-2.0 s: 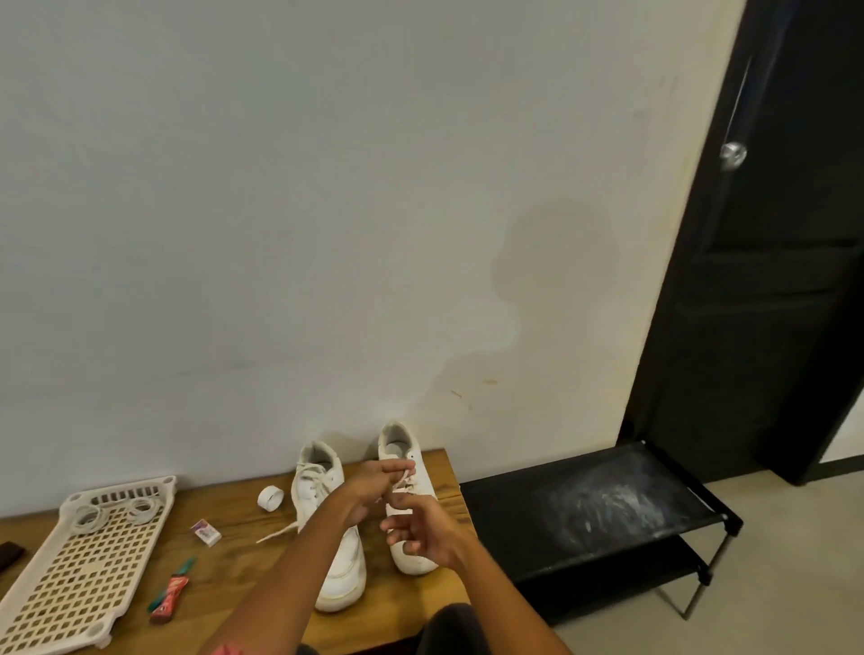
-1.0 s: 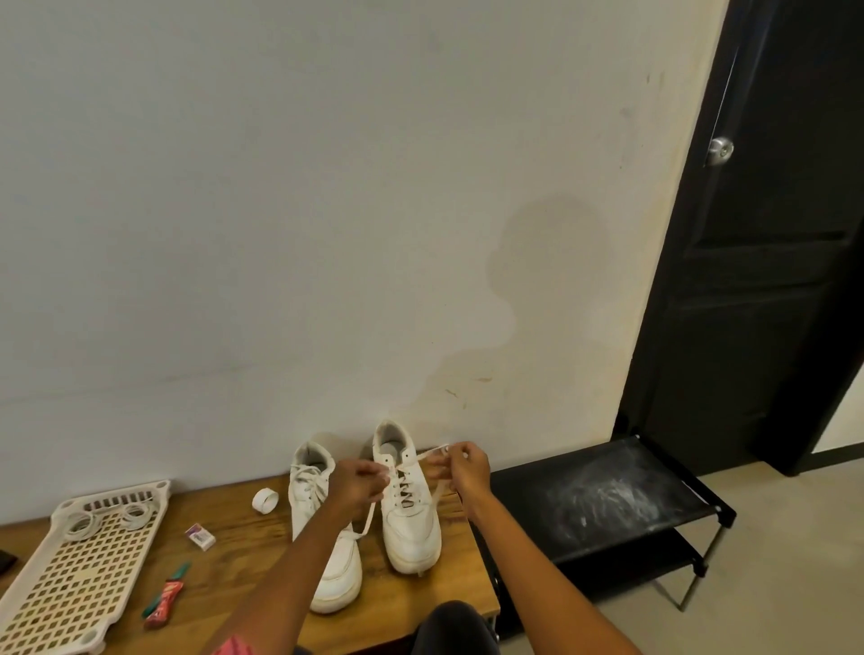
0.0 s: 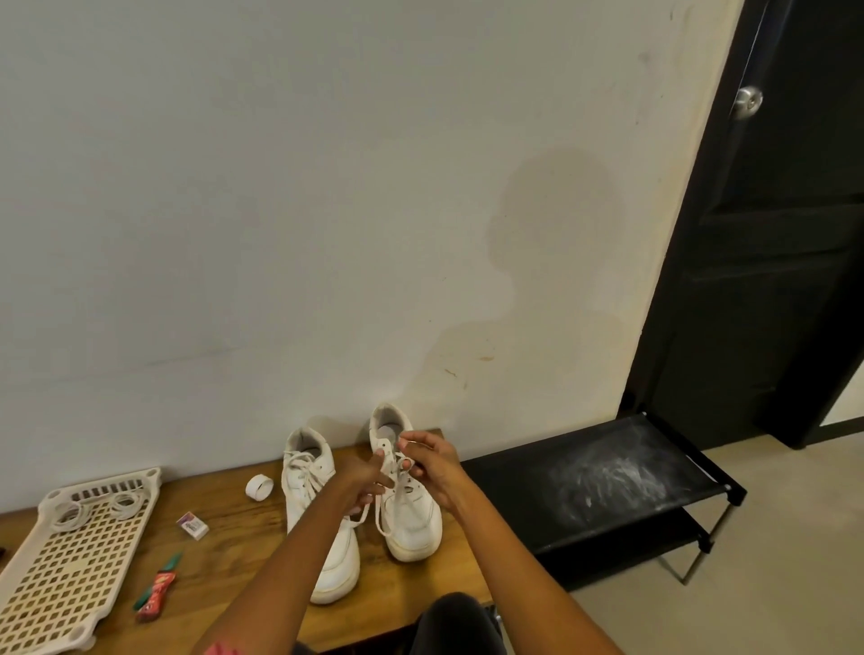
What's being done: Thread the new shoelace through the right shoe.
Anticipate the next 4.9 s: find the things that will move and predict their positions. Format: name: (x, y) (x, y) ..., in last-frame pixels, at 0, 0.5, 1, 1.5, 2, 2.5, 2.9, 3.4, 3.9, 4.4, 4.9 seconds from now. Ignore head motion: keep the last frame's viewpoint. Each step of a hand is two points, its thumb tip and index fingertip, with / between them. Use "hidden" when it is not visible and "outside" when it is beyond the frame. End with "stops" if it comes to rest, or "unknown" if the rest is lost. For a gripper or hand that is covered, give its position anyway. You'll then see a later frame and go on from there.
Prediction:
white shoelace: (397, 475) (400, 479) (393, 487) (387, 486) (393, 474) (398, 473) (401, 470) (405, 475) (401, 476) (412, 453) (406, 458)
left hand: (385, 449)/(393, 486) (374, 443)/(388, 473) (389, 446)/(400, 458) (393, 449)/(400, 456) (382, 438)/(380, 435) (392, 431)/(393, 430) (396, 437)/(401, 439) (403, 442)/(405, 447) (408, 435)/(405, 448) (405, 432)/(401, 447) (404, 436)/(401, 455)
right hand: (397, 447)/(398, 442) (400, 443)/(405, 437) (393, 465)/(396, 454) (386, 486)/(393, 475) (415, 464)/(417, 474) (397, 439)/(407, 448) (403, 442)/(405, 451) (408, 441)/(409, 448) (418, 448)/(413, 445) (540, 388)/(539, 380) (457, 437)/(459, 442)

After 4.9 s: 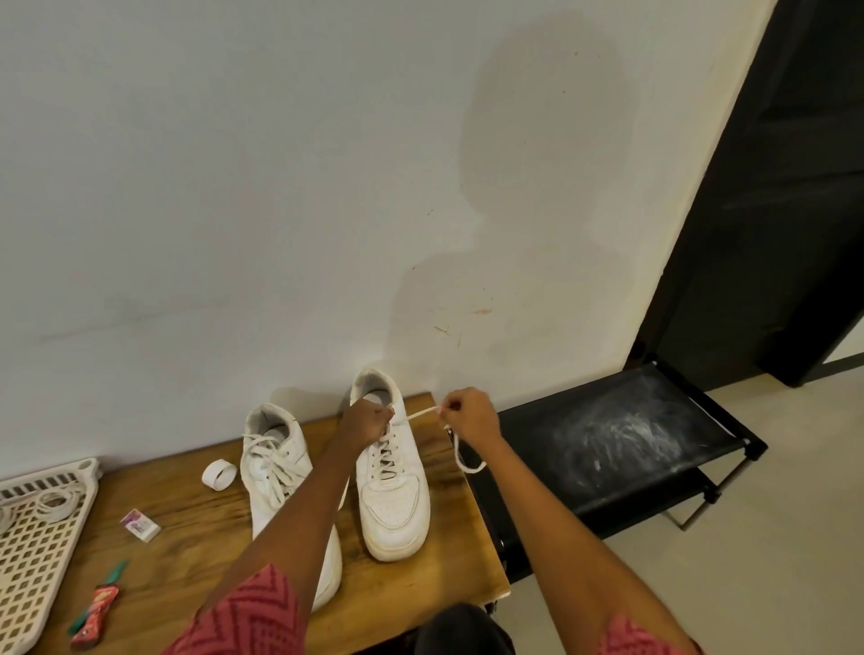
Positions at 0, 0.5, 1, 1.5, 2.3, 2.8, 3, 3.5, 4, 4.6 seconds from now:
white shoelace: (391, 435) (386, 432) (383, 434) (379, 438) (372, 438) (367, 440) (364, 436) (340, 428) (356, 435) (365, 440)
left hand: (388, 409)/(386, 433) (358, 383)/(364, 386) (358, 412)/(371, 409) (351, 419)/(362, 411) (353, 424)/(353, 410) (355, 419)/(355, 418) (332, 414)/(337, 419) (90, 372)/(94, 369) (279, 430)/(264, 433) (343, 409)/(343, 418)
right hand: (451, 407)/(453, 412) (478, 390)/(482, 397) (485, 405)/(503, 398) (395, 388)/(384, 386) (373, 417)/(366, 403) (371, 414)/(368, 399) (370, 446)/(376, 449) (350, 492)/(378, 467) (349, 491)/(381, 466) (353, 487)/(385, 465)

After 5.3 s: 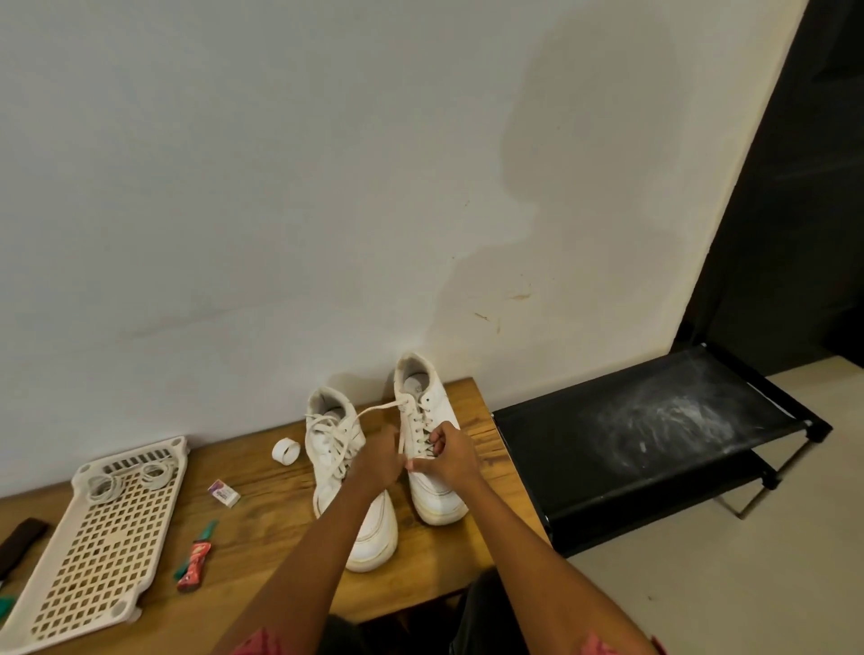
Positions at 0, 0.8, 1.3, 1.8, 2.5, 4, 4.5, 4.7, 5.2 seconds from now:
white shoelace: (410, 427) (402, 425) (426, 433) (425, 434) (420, 450) (428, 426) stops
left hand: (408, 446)/(403, 440) (392, 415)/(400, 389) (382, 462)/(394, 447) (420, 421)/(433, 423) (408, 419)/(414, 422) (429, 384)/(439, 365) (444, 374)/(455, 365) (441, 373)/(448, 368) (436, 388)/(442, 383)
right hand: (403, 464)/(431, 444) (380, 475)/(371, 472) (479, 379)/(485, 362) (428, 408)/(416, 423) (418, 434)/(425, 462) (455, 390)/(442, 389) (454, 393)/(445, 386) (452, 402)/(453, 383) (436, 406)/(448, 394)

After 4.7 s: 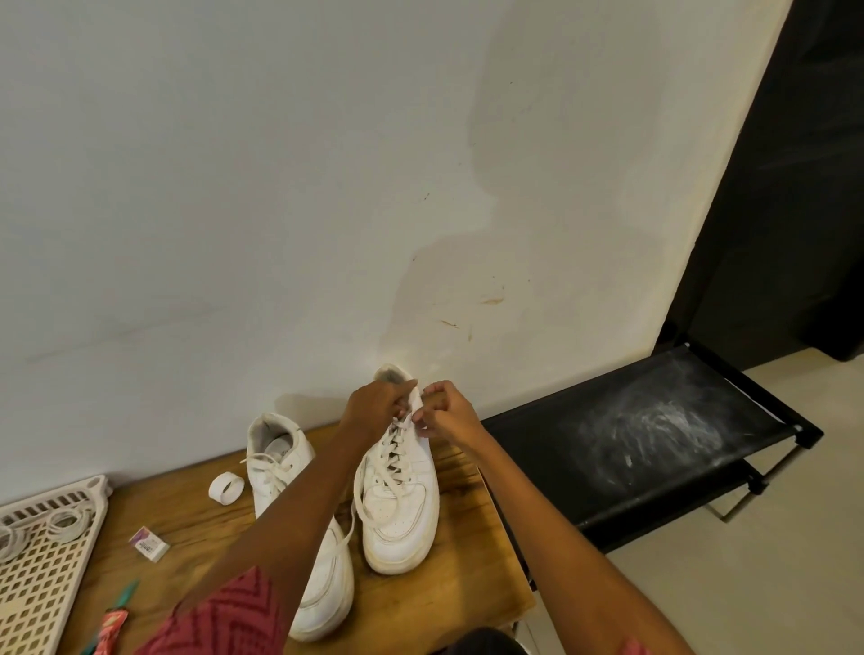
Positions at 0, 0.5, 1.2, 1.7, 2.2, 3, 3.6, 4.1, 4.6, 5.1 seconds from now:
left hand: (404, 392)/(413, 384) (399, 408)/(407, 401) (401, 410)/(410, 396) (402, 406)/(407, 390) (394, 403)/(399, 394) (390, 413)/(402, 416) (397, 403)/(405, 394) (405, 397)/(408, 401) (399, 397)/(406, 398) (398, 400)/(407, 401)
right hand: (418, 424)/(419, 401) (399, 430)/(413, 415) (410, 417)/(409, 413) (409, 420)/(410, 414) (403, 418)/(407, 414) (400, 422)/(405, 417) (400, 418)/(404, 415) (409, 411)/(410, 411) (482, 391)/(479, 391) (430, 392)/(432, 398)

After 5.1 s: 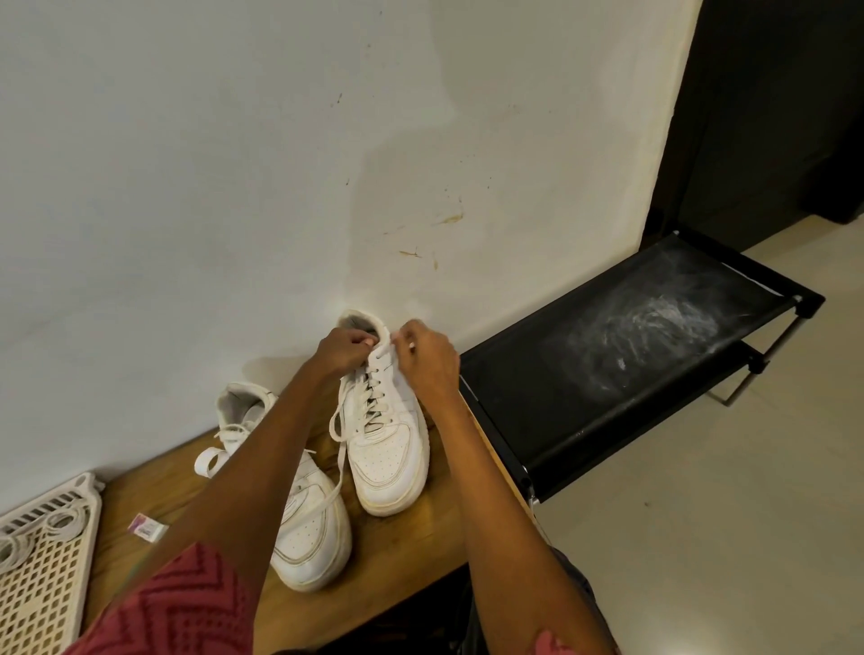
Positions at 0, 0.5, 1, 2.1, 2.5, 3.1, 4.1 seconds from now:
white shoelace: (374, 389) (370, 392) (373, 384) (371, 396) (331, 425) (232, 412) (166, 382)
white sneaker: (382, 419) (380, 419) (378, 418) (355, 469) stops
left hand: (367, 344)/(378, 343) (366, 345)/(377, 343) (356, 350)/(375, 343) (345, 405)/(339, 405) (265, 458)/(293, 437) (4, 260)/(79, 279) outside/(4, 99)
right hand: (396, 329)/(402, 335) (378, 343)/(391, 338) (405, 331)/(415, 337) (400, 343)/(400, 353) (353, 310)/(342, 298) (108, 230)/(116, 224) outside

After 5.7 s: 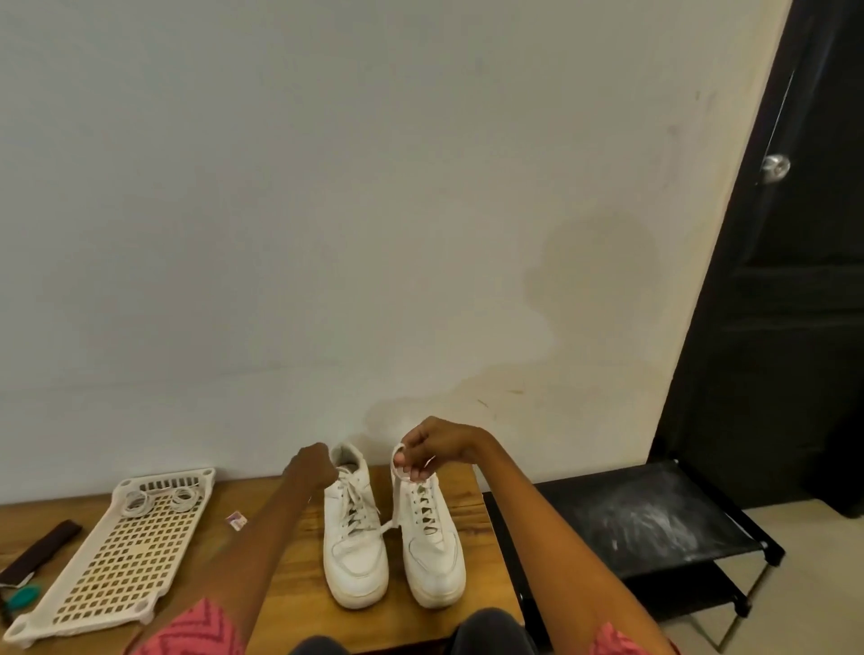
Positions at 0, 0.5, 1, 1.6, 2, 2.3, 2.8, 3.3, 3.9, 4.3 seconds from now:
white shoelace: (416, 497) (433, 503) (426, 489) (424, 482) (421, 483) (423, 479) (423, 481) (429, 484) (422, 492) (422, 483)
right hand: (401, 461)/(399, 467) (425, 488)/(418, 495) (451, 433)/(455, 449) (431, 364)/(423, 373) (430, 454)/(431, 426) (413, 478)/(413, 457) (417, 483)/(424, 464) (472, 471)/(473, 472) (422, 488)/(433, 494) (444, 468)/(445, 478)

